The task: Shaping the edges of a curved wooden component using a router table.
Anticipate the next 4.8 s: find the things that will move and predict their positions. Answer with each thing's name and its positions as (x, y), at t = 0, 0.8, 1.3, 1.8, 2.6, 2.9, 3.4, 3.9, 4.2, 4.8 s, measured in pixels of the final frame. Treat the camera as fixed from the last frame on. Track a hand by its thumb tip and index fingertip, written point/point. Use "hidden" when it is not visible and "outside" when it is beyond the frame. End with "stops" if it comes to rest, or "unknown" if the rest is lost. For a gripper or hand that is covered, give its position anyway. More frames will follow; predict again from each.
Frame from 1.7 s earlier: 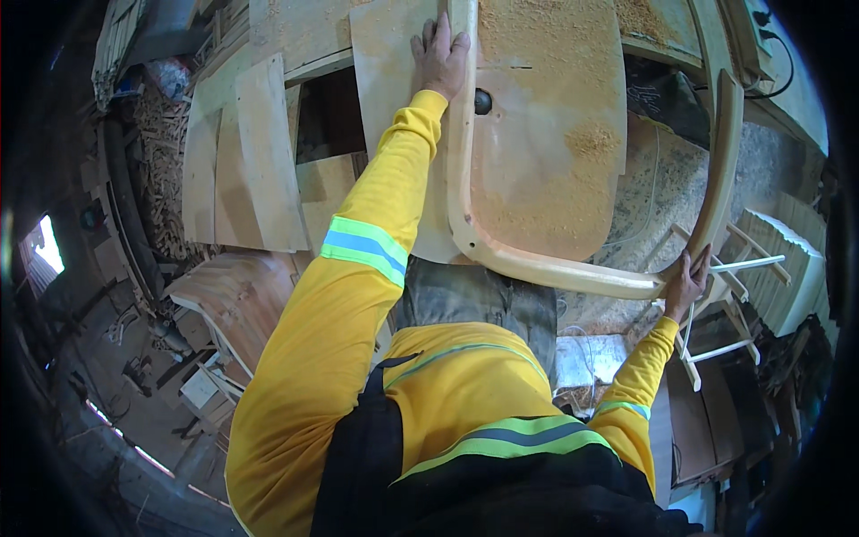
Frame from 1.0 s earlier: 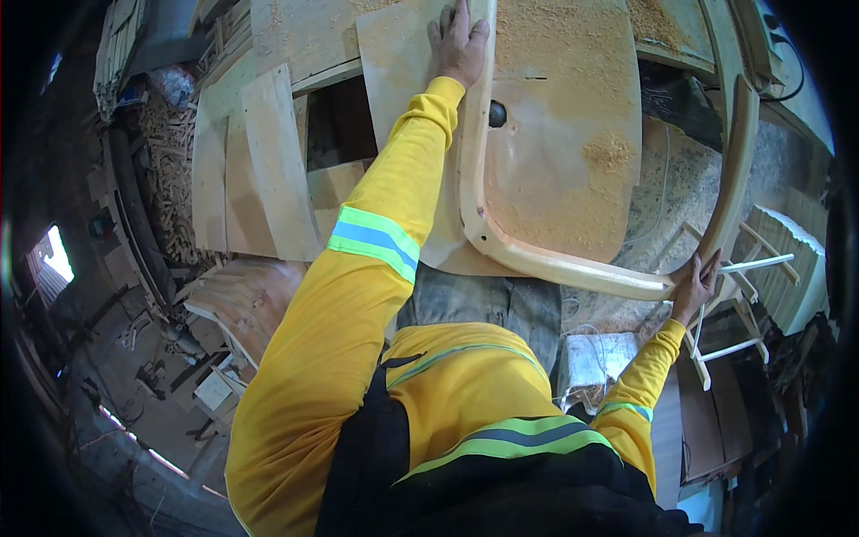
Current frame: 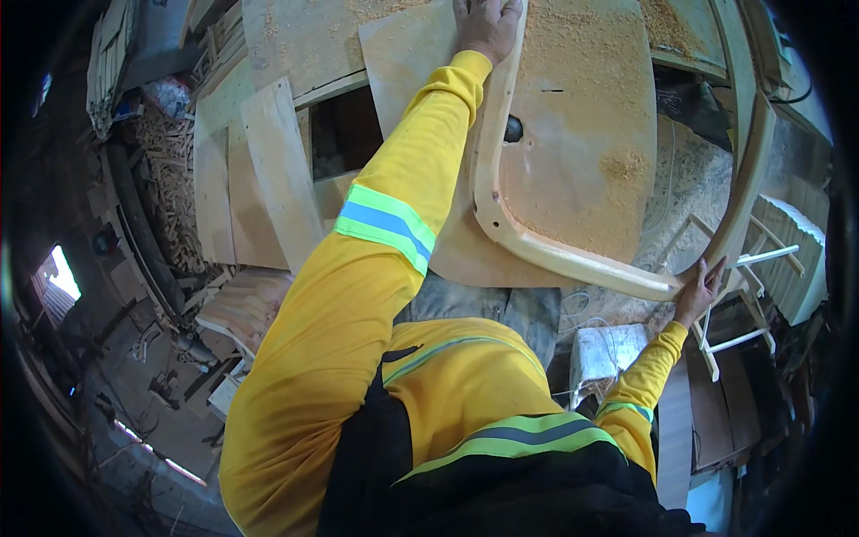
U-shaped curved wooden frame: (581, 264) (579, 257) (579, 255) (581, 252) (582, 243) (580, 240) (576, 230) (572, 223) (571, 221) (560, 209)
left hand: (513, 5)/outside outside outside (496, 108)/(491, 73) (484, 157)/(472, 123) (484, 144)/(473, 110) (486, 124)/(475, 89) (486, 108)/(478, 73) (484, 99)/(478, 64) (482, 87)/(478, 52)
right hand: (703, 262)/(723, 257) (700, 264)/(720, 260) (699, 263)/(720, 260) (700, 259)/(721, 256) (700, 256)/(722, 253) (696, 258)/(718, 256) (690, 259)/(715, 261) (685, 261)/(709, 266) (679, 263)/(706, 269) (673, 263)/(699, 272)

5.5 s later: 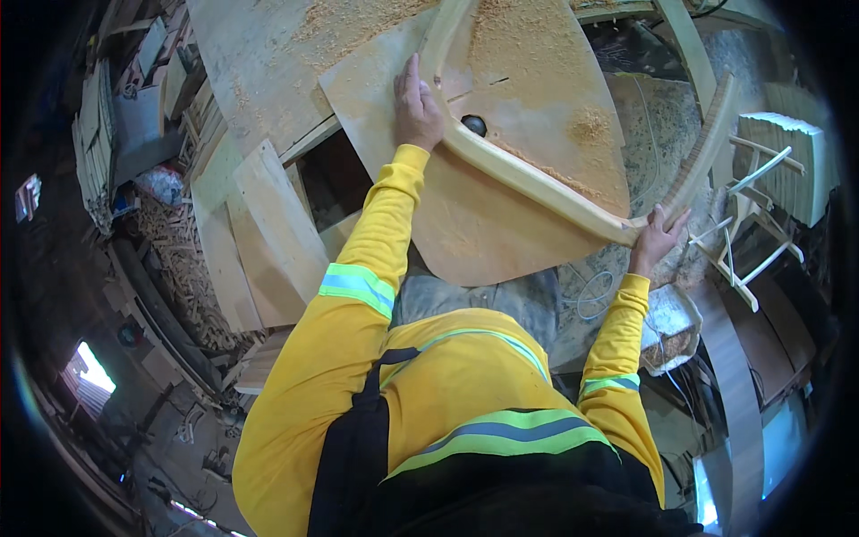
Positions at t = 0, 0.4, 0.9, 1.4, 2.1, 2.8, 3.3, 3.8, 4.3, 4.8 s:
U-shaped curved wooden frame: (526, 179) (517, 174) (510, 173) (500, 169) (490, 165) (488, 162) (492, 165) (487, 163) (482, 160) (475, 158)
left hand: (422, 84)/(414, 56) (413, 76)/(407, 47) (402, 66)/(397, 38) (395, 52)/(389, 30) (387, 44)/(383, 24) (422, 119)/(389, 109) (424, 121)/(392, 113) (419, 114)/(388, 106) (414, 104)/(385, 94) (405, 95)/(377, 84)
right hand: (659, 207)/(688, 210) (650, 207)/(679, 212) (640, 204)/(666, 211) (630, 206)/(662, 216) (622, 204)/(652, 216) (615, 204)/(652, 214) (653, 172)/(683, 154) (642, 177)/(648, 168) (645, 212)/(657, 164) (645, 212)/(648, 173)

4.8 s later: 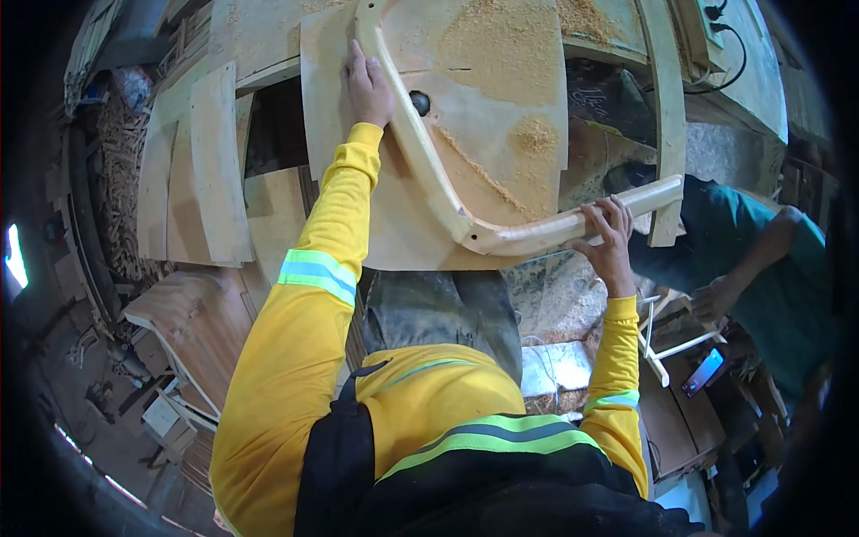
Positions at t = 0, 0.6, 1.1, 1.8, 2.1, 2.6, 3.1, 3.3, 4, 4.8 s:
U-shaped curved wooden frame: (412, 137) (408, 131) (404, 121) (406, 117) (406, 115) (408, 116) (409, 115) (408, 115) (404, 111) (405, 98)
left hand: (372, 59)/(353, 43) (374, 49)/(358, 32) (376, 46)/(360, 27) (383, 42)/(368, 22) (386, 37)/(371, 16) (396, 36)/(372, 19) (403, 31)/(375, 14) (408, 29)/(377, 10) (418, 32)/(380, 5) (419, 30)/(381, 3)
right hand: (571, 246)/(585, 209) (560, 246)/(577, 211) (599, 223)/(595, 202) (591, 225)/(590, 211) (587, 227)/(587, 215) (585, 229)/(587, 216) (581, 231)/(583, 218) (577, 233)/(579, 219) (451, 253)/(465, 220) (446, 248)/(461, 220)

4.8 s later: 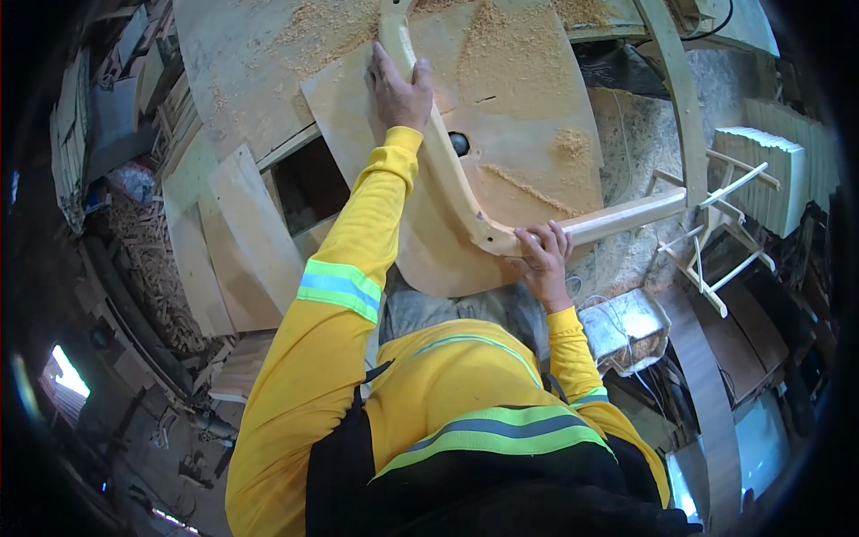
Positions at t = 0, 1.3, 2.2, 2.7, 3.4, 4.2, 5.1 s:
U-shaped curved wooden frame: (435, 137) (408, 143) (410, 138) (409, 145) (413, 137) (408, 130) (423, 139)
left hand: (423, 63)/(372, 44) (403, 78)/(351, 54) (400, 80)/(353, 57) (399, 85)/(350, 63) (415, 75)/(370, 43) (432, 62)/(395, 18) (443, 70)/(411, 39)
right hand: (511, 262)/(519, 234) (640, 206)/(638, 209) (648, 191)/(645, 192) (645, 199)/(642, 201) (628, 238)/(625, 237) (593, 263)/(588, 261) (602, 272)/(598, 269)

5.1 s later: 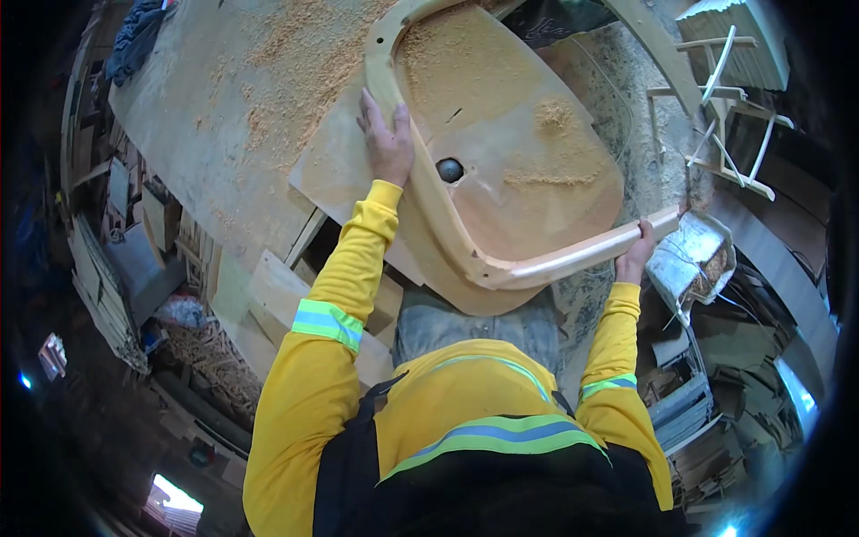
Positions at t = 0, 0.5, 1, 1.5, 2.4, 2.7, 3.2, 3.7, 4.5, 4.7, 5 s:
U-shaped curved wooden frame: (421, 175) (425, 172) (427, 171) (426, 172) (424, 162) (422, 157) (421, 155) (418, 149) (422, 151) (420, 148) (414, 138)
left hand: (405, 105)/(362, 90) (398, 106)/(365, 91) (396, 110)/(365, 94) (397, 108)/(366, 93) (391, 96)/(363, 81) (389, 91)/(360, 76) (386, 84)/(359, 69) (383, 74)/(355, 60) (382, 70)/(348, 52) (386, 80)/(353, 62) (414, 150)/(387, 128)
right hand: (644, 218)/(639, 216) (638, 228)/(630, 226) (640, 226)/(639, 226) (642, 224)/(641, 225) (640, 220)/(638, 220) (639, 217)/(633, 214) (639, 215)/(633, 211) (633, 211)/(644, 218) (532, 264)/(531, 241) stops

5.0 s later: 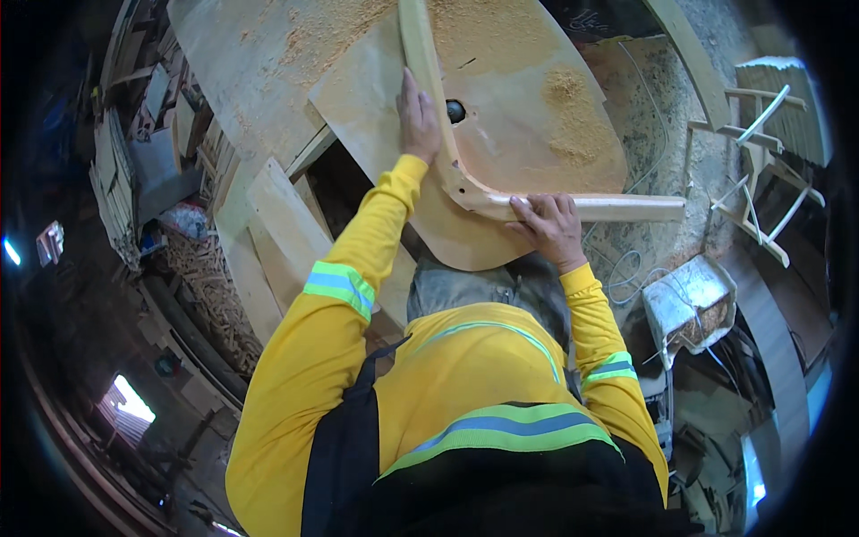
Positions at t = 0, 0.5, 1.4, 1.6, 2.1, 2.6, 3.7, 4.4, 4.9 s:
U-shaped curved wooden frame: (425, 81) (424, 74) (427, 62) (429, 61) (434, 54) (437, 49) (447, 43) (447, 39) (447, 34)
right hand: (515, 226)/(516, 201) (513, 222)/(513, 197) (504, 215)/(508, 188) (501, 214)/(507, 187) (495, 211)/(504, 185) (489, 208)/(499, 182) (480, 200)/(493, 175) (476, 194)/(489, 169) (475, 190)/(489, 166)

